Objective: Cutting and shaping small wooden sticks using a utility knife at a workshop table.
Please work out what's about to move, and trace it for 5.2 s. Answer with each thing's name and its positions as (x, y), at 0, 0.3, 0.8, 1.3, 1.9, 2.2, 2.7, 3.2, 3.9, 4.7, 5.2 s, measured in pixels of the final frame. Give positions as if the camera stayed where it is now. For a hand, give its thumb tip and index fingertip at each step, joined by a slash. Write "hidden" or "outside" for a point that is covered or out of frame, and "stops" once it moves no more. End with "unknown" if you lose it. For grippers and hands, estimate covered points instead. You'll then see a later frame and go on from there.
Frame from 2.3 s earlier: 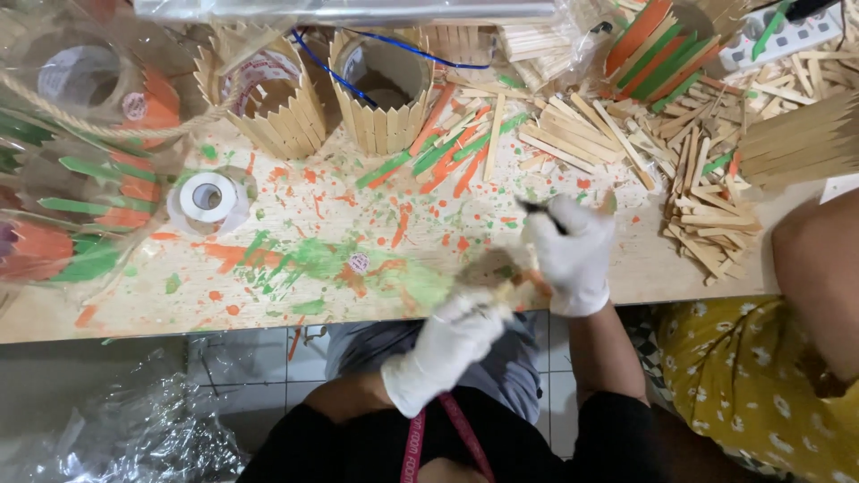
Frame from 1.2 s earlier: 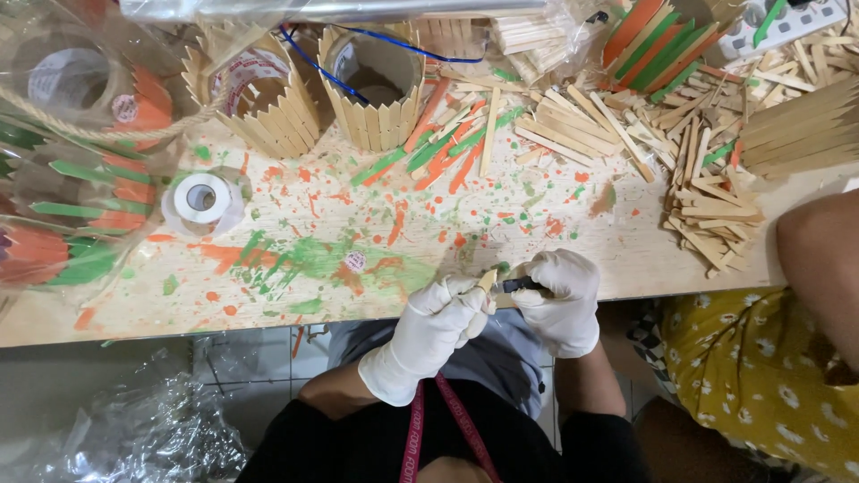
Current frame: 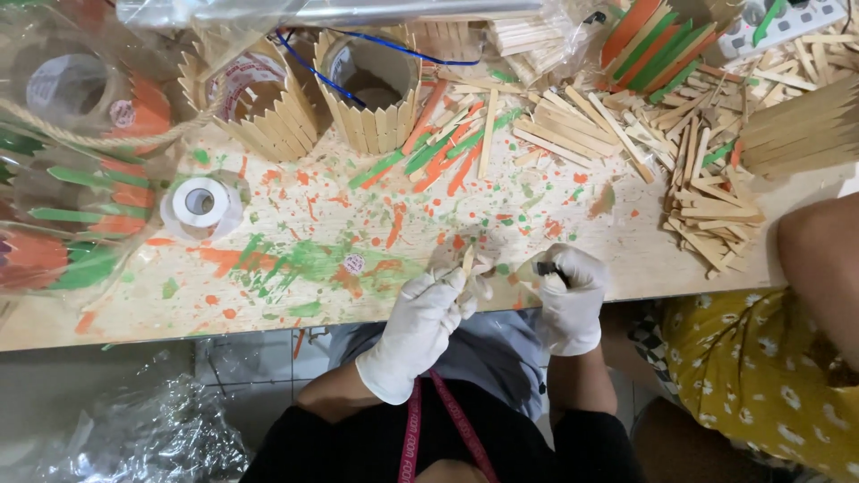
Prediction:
black utility knife: (549, 270) (520, 285) (548, 232) (511, 289) (545, 262) (538, 266) (522, 252) (546, 243) (543, 247) (539, 253) (537, 253)
small wooden stick: (467, 260) (478, 278) (495, 293) (483, 287) (471, 274) (473, 272) (508, 311) (462, 258) (466, 250) stops
left hand: (475, 264)/(473, 276) (478, 289)/(479, 291) (500, 327)/(506, 330) (484, 306)/(471, 314) (476, 289)/(485, 291) (468, 286)/(486, 292) (494, 308)/(491, 340) (461, 270)/(472, 289) stops
right hand: (526, 266)/(527, 283) (513, 284)/(512, 284) (539, 231)/(540, 253) (500, 281)/(503, 283) (537, 261)/(530, 270) (531, 266)/(525, 270) (518, 256)/(525, 269) (549, 250)/(564, 266) (542, 247)/(561, 267) (539, 246)/(552, 273) (531, 243)/(547, 274)

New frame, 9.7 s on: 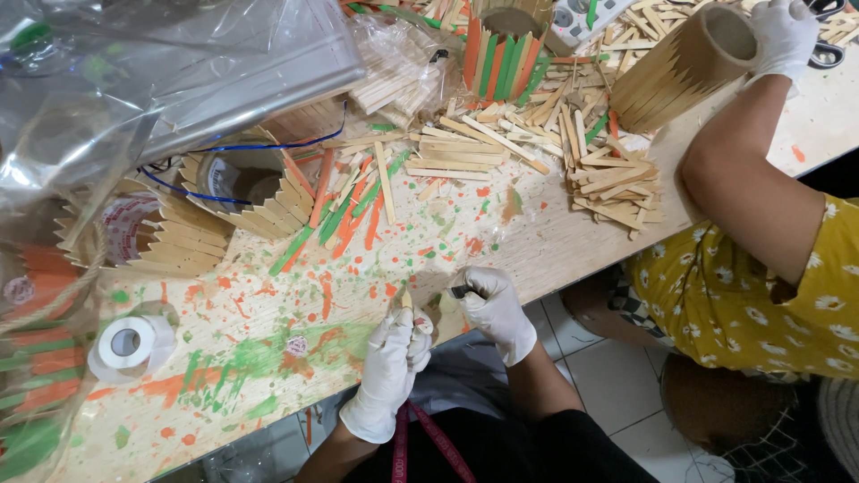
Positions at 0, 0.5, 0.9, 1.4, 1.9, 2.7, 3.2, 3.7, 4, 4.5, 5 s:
black utility knife: (460, 291) (473, 288) (471, 291) (470, 290) (497, 299) (587, 161) (472, 139) (482, 131) (501, 116) (442, 305) (469, 283)
small wooden stick: (405, 301) (407, 298) (407, 298) (407, 298) (452, 317) hidden hidden hidden hidden hidden hidden
small wooden stick: hidden hidden hidden hidden hidden hidden hidden hidden (477, 120) (422, 293) (427, 292)
left hand: (407, 311)/(420, 330) (408, 310)/(421, 328) (409, 309)/(421, 329) (410, 310)/(418, 329) (453, 326)/(457, 342) (431, 314)/(439, 330) (431, 310)/(442, 308) (431, 311)/(443, 309) (431, 312)/(442, 315) (424, 298)/(423, 289) (420, 301)/(428, 316)
right hand: (455, 287)/(477, 303) (479, 293)/(473, 306) (477, 294)/(477, 306) (470, 296)/(474, 306) (481, 292)/(481, 300) (576, 160)/(574, 143) (485, 163)/(485, 140) (483, 139)/(488, 127) (491, 136)/(497, 130) (435, 310)/(435, 297) (461, 281)/(468, 280)

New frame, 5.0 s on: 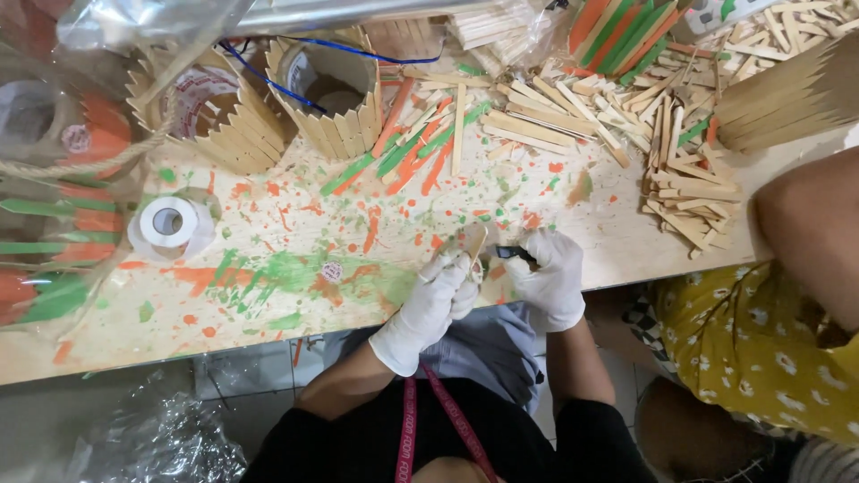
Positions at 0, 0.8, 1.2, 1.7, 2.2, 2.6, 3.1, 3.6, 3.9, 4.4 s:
black utility knife: (515, 254) (508, 241) (502, 277) (540, 238) (502, 286) (466, 273) (487, 237) (495, 288) (543, 198) (500, 283)
small wooden stick: (476, 250) (448, 274) (471, 272) (474, 303) (471, 283) (435, 271) (451, 277) (465, 282) (497, 322) (465, 282)
left hand: (466, 257)/(471, 274) (453, 317)/(455, 318) (465, 282)/(461, 313) (478, 318)/(471, 337) (465, 299)/(464, 320) (430, 293)/(440, 314) (442, 285)/(446, 309) (459, 295)/(455, 322) (477, 329)/(477, 348) (459, 302)/(472, 307)
right hand: (508, 249)/(516, 250) (529, 231)/(523, 244) (490, 269)/(499, 274) (520, 236)/(530, 252) (499, 282)/(506, 283) (459, 267)/(506, 289) (484, 240)/(499, 247) (499, 281)/(493, 282) (536, 217)/(533, 240) (498, 284)/(500, 280)

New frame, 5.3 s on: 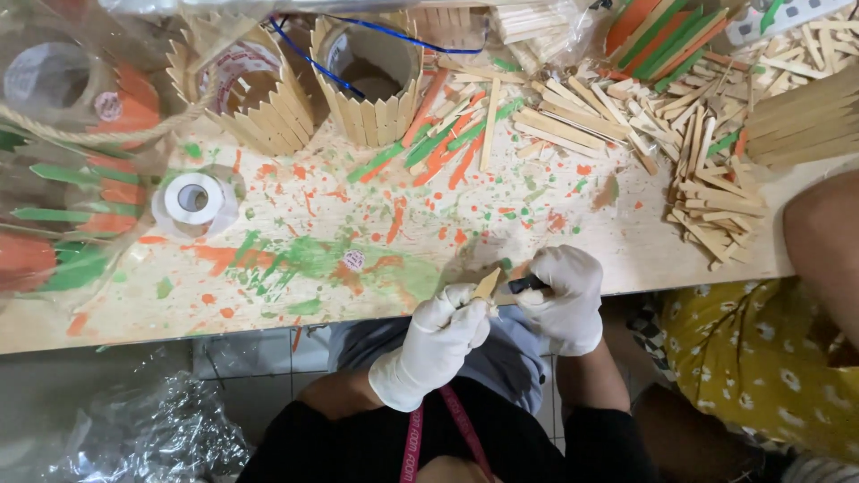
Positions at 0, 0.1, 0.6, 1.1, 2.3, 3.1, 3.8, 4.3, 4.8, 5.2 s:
black utility knife: (523, 283) (522, 286) (509, 264) (558, 275) (560, 257) (512, 284) (516, 256) (503, 262) (557, 241) (548, 267)
small wooden stick: (486, 284) (488, 287) (470, 282) (480, 277) (484, 273) (486, 270) (481, 254) (473, 245) (463, 242) (499, 259)
left hand: (480, 306)/(485, 309) (479, 310)/(485, 311) (485, 315)/(491, 325) (476, 296)/(483, 311) (481, 290)/(495, 297) (472, 285)/(488, 263) (476, 271)/(473, 253) (465, 262)/(465, 246) (458, 263)/(463, 248) (486, 271)/(493, 273)
right hand: (516, 279)/(521, 286) (512, 277)/(520, 286) (522, 234)/(534, 246) (540, 269)/(546, 289) (552, 263)/(548, 281) (531, 277)/(528, 288) (528, 251)/(536, 264) (503, 268)/(514, 271) (555, 240)/(551, 249) (509, 259)/(524, 252)

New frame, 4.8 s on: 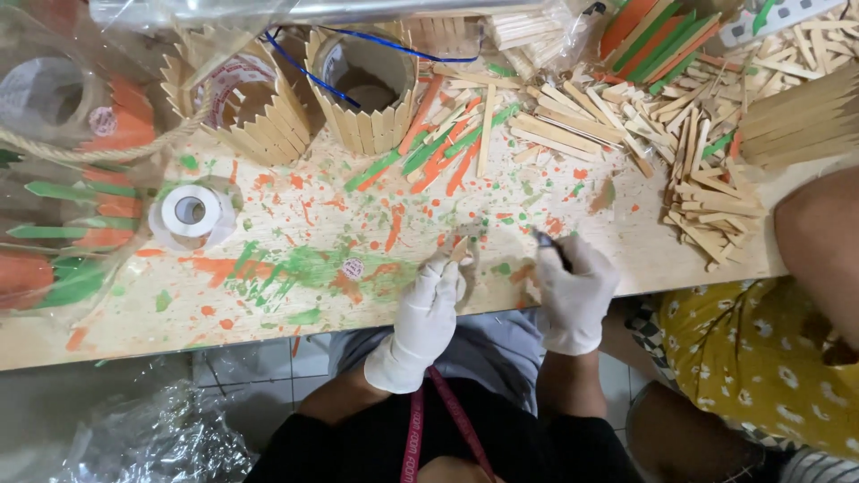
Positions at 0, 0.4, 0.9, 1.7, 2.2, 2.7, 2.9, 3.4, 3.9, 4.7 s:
black utility knife: (552, 247) (543, 273) (575, 284) (830, 203) outside (564, 148) (569, 149) (561, 192) (551, 246) (522, 262)
small wooden stick: (458, 250) (495, 266) (535, 280) hidden hidden hidden hidden hidden hidden hidden
small wooden stick: hidden hidden hidden hidden hidden hidden hidden (509, 237) (482, 240) (496, 253)
left hand: (453, 271)/(459, 256) (481, 279)/(489, 280) (512, 295)/(520, 288) (519, 269)/(520, 268) (526, 269)/(527, 274) (527, 268)/(530, 271) (525, 269)/(525, 261) (500, 257)/(487, 229) (477, 251)/(485, 260) (487, 267)/(486, 286)
right hand: (550, 246)/(546, 254) (504, 265)/(519, 259) (537, 282)/(546, 283) (797, 204)/(803, 229) (849, 208)/outside (590, 164)/(580, 138) (579, 160)/(586, 143) (530, 255)/(539, 248) (549, 250)/(548, 228) (517, 260)/(527, 250)

